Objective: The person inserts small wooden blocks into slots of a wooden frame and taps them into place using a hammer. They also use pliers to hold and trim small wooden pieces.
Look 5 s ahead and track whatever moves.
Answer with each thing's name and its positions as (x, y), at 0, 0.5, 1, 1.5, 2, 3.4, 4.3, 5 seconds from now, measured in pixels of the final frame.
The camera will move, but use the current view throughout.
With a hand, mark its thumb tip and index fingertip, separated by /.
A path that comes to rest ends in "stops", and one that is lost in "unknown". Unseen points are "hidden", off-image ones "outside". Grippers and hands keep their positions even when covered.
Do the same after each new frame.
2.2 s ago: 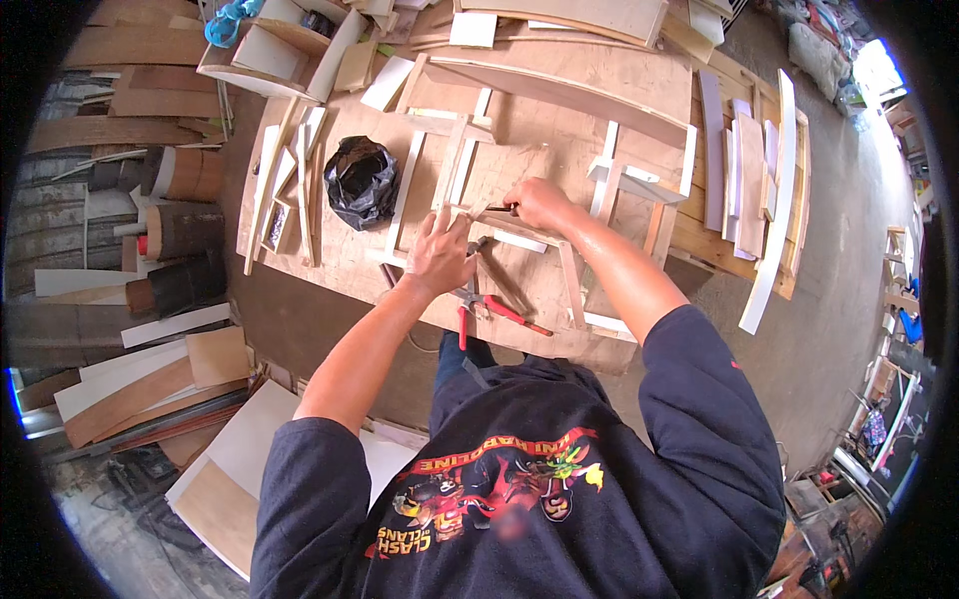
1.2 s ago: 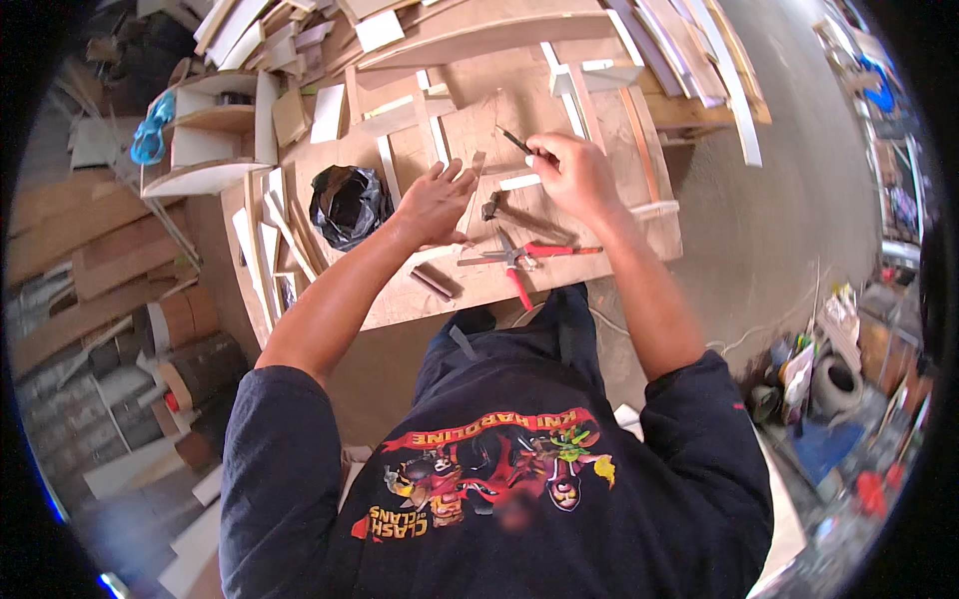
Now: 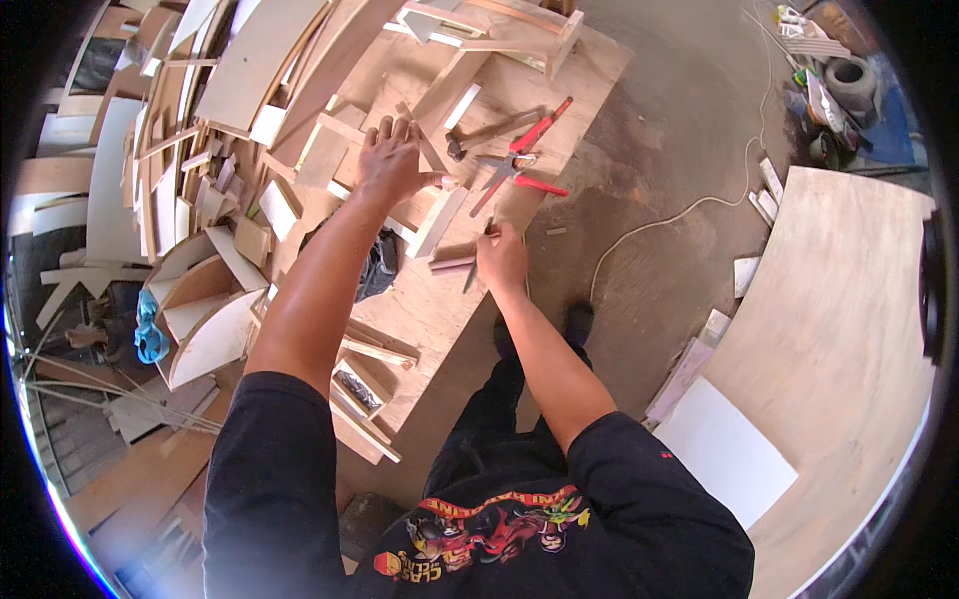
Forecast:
black pencil: (478, 255) (461, 218) (459, 217) (458, 218) (456, 227) (476, 243) (476, 128) (485, 101)
left hand: (447, 183)/(412, 123) (449, 181)/(413, 118) (451, 180)/(413, 115) (450, 179)/(412, 114) (449, 180)/(412, 116) (448, 180)/(413, 121) (444, 154)/(415, 137) (435, 156)/(415, 140)
right hand: (481, 235)/(487, 230) (460, 214)/(465, 206) (458, 207)/(462, 199) (458, 210)/(461, 202) (457, 209)/(460, 201) (474, 225)/(476, 214) (488, 129)/(478, 120) (495, 148)/(479, 136)

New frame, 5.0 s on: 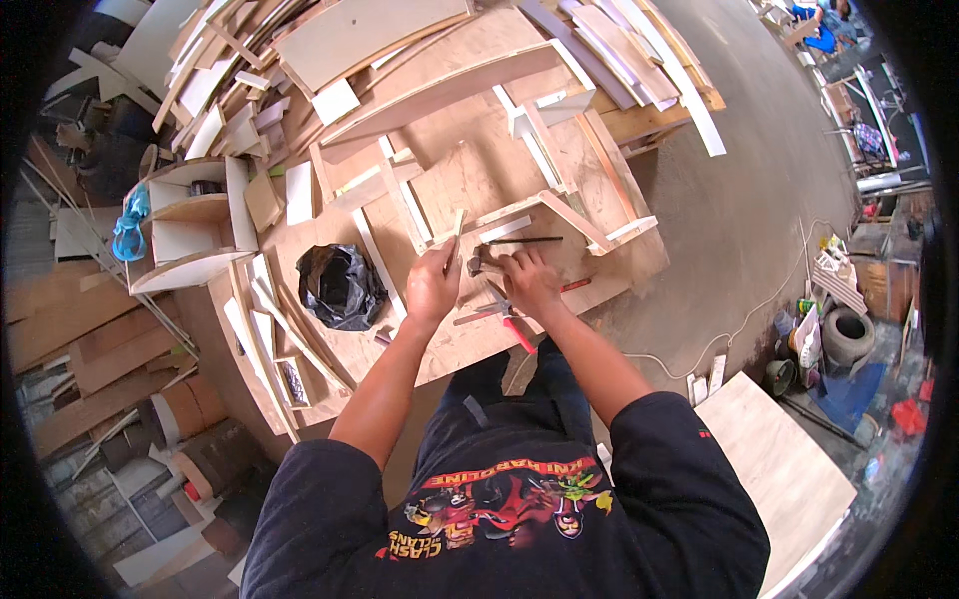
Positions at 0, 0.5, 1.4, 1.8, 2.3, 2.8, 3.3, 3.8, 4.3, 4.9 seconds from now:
short wooden strip: (454, 243) (471, 276) (464, 289) (456, 299) (467, 313) (481, 324) (525, 340) (561, 411) (598, 435) (667, 406)
red-handled snips: (506, 310) (506, 310) (506, 310) (506, 310) (507, 310) (517, 304) (582, 326) (595, 422) (630, 461) (691, 439)
left hand: (459, 262)/(452, 235) (468, 268)/(465, 249) (461, 288)/(458, 266) (450, 289)/(454, 281) (453, 297)/(456, 292) (470, 304)/(473, 295) (520, 323)/(528, 319) (565, 408)/(569, 407) (603, 439)/(602, 431) (674, 409)/(666, 409)
right hand: (509, 274)/(504, 256) (531, 289)/(526, 271) (526, 290)/(521, 272) (537, 317)/(532, 284) (520, 345)/(517, 283) (526, 316)/(529, 279) (575, 337)/(572, 323) (587, 425)/(583, 405) (615, 457)/(611, 440) (671, 436)/(668, 428)

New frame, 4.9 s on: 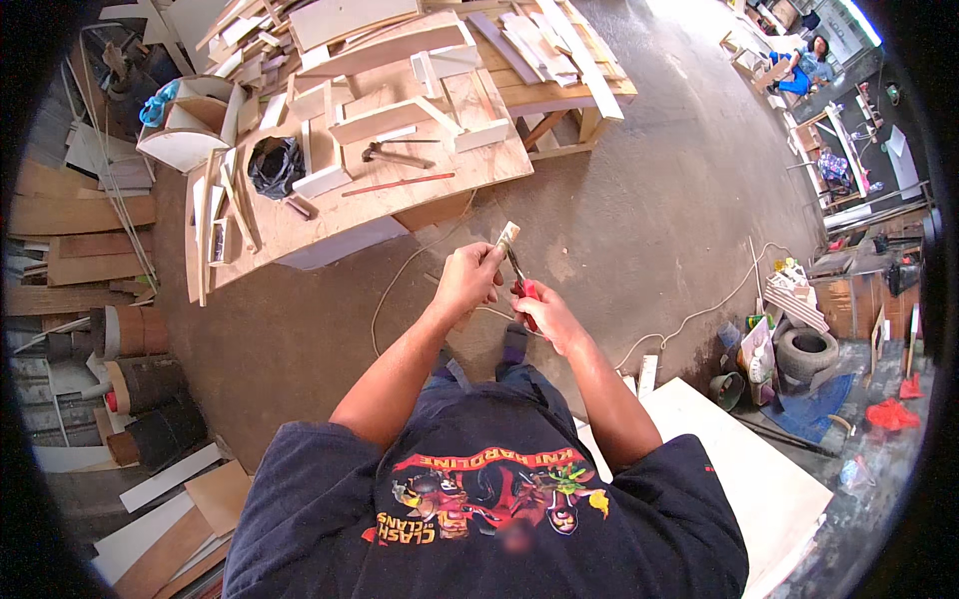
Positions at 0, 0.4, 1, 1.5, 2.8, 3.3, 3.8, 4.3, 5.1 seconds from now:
short wooden strip: (498, 252) (517, 254) (515, 259) (505, 272) (322, 257) (362, 222) (431, 232) (520, 196) (510, 183)
red-handled snips: (524, 285) (543, 288) (540, 290) (525, 295) (329, 219) stops
orange hacksaw blade: (399, 184) (399, 184) (399, 184) (399, 184) (399, 184) (407, 195) (492, 211) (559, 171) (549, 162)
left hand: (502, 250)/(502, 264) (522, 251)/(521, 268) (517, 256)/(516, 275) (506, 269)/(509, 283) (318, 240)/(329, 247) (362, 204)/(373, 212) (435, 216)/(439, 218) (516, 194)/(512, 194) (461, 180)/(440, 190)
right hand: (513, 301)/(512, 298) (530, 313)/(529, 302) (538, 312)/(534, 305) (518, 320)/(514, 305) (346, 234)/(347, 212) (421, 205)/(425, 204) (481, 226)/(489, 231) (537, 187)/(535, 190) (529, 171)/(528, 174)

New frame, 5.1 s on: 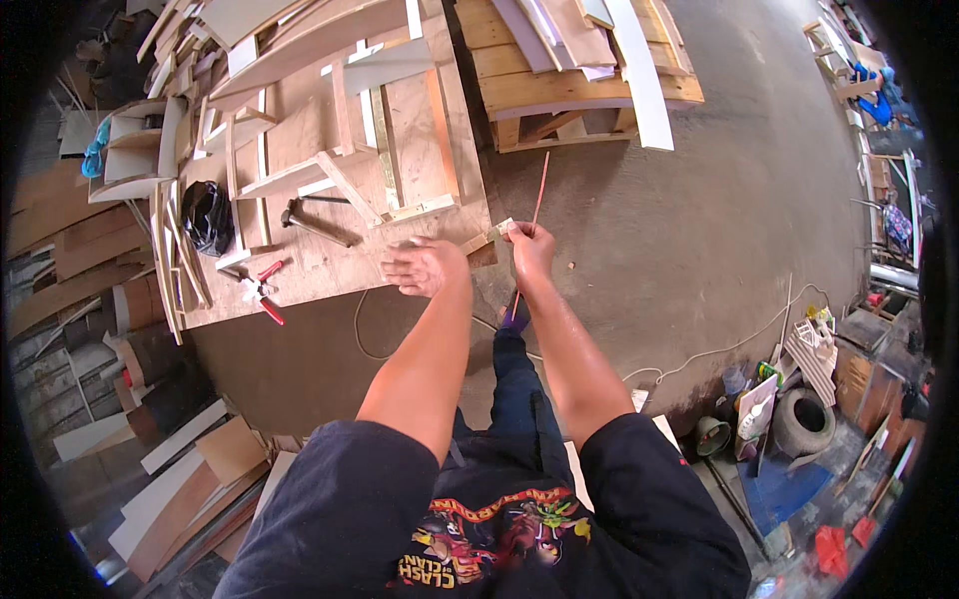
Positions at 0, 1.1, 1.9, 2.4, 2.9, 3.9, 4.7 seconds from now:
orange hacksaw blade: (532, 231) (513, 236) (496, 249) stops
left hand: (411, 237)/(385, 248) (422, 223)/(392, 236) stops
right hand: (510, 224)/(508, 227) (519, 264)/(523, 251) (498, 289)/(508, 251) (489, 291)/(505, 251) stops

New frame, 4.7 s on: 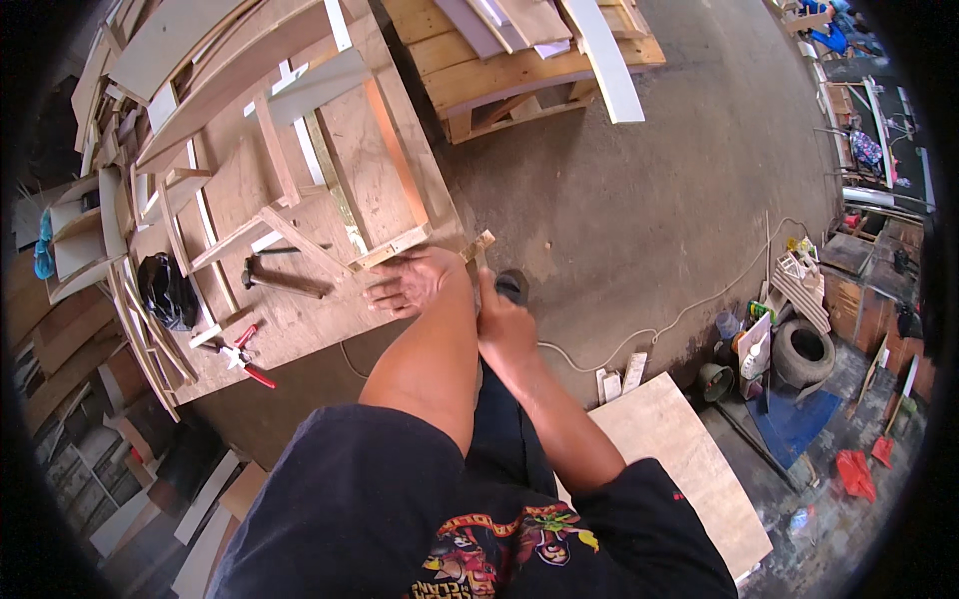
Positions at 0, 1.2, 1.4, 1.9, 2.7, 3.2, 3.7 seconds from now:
orange hacksaw blade: (478, 265) (480, 266) (483, 265) (479, 250) (482, 261) (477, 235) (477, 247)
right hand: (476, 306)/(489, 264) (478, 314)/(486, 271) (484, 311)/(489, 268) (491, 291)/(488, 249) (492, 307)/(492, 263) (492, 279)/(483, 240) (494, 284)/(490, 247)

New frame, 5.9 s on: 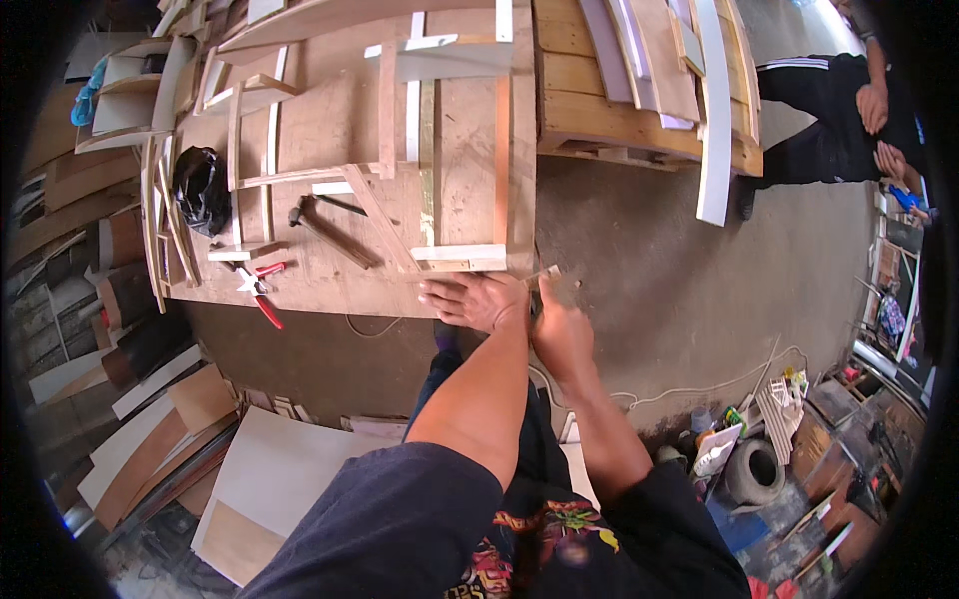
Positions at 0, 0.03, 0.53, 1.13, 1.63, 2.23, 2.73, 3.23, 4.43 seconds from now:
right hand: (538, 312)/(548, 277) (536, 313)/(548, 278) (534, 325)/(545, 287) (529, 336)/(543, 294) (533, 331)/(540, 289) (534, 325)/(544, 282) (532, 337)/(543, 293) (533, 331)/(541, 290) (535, 316)/(543, 282)

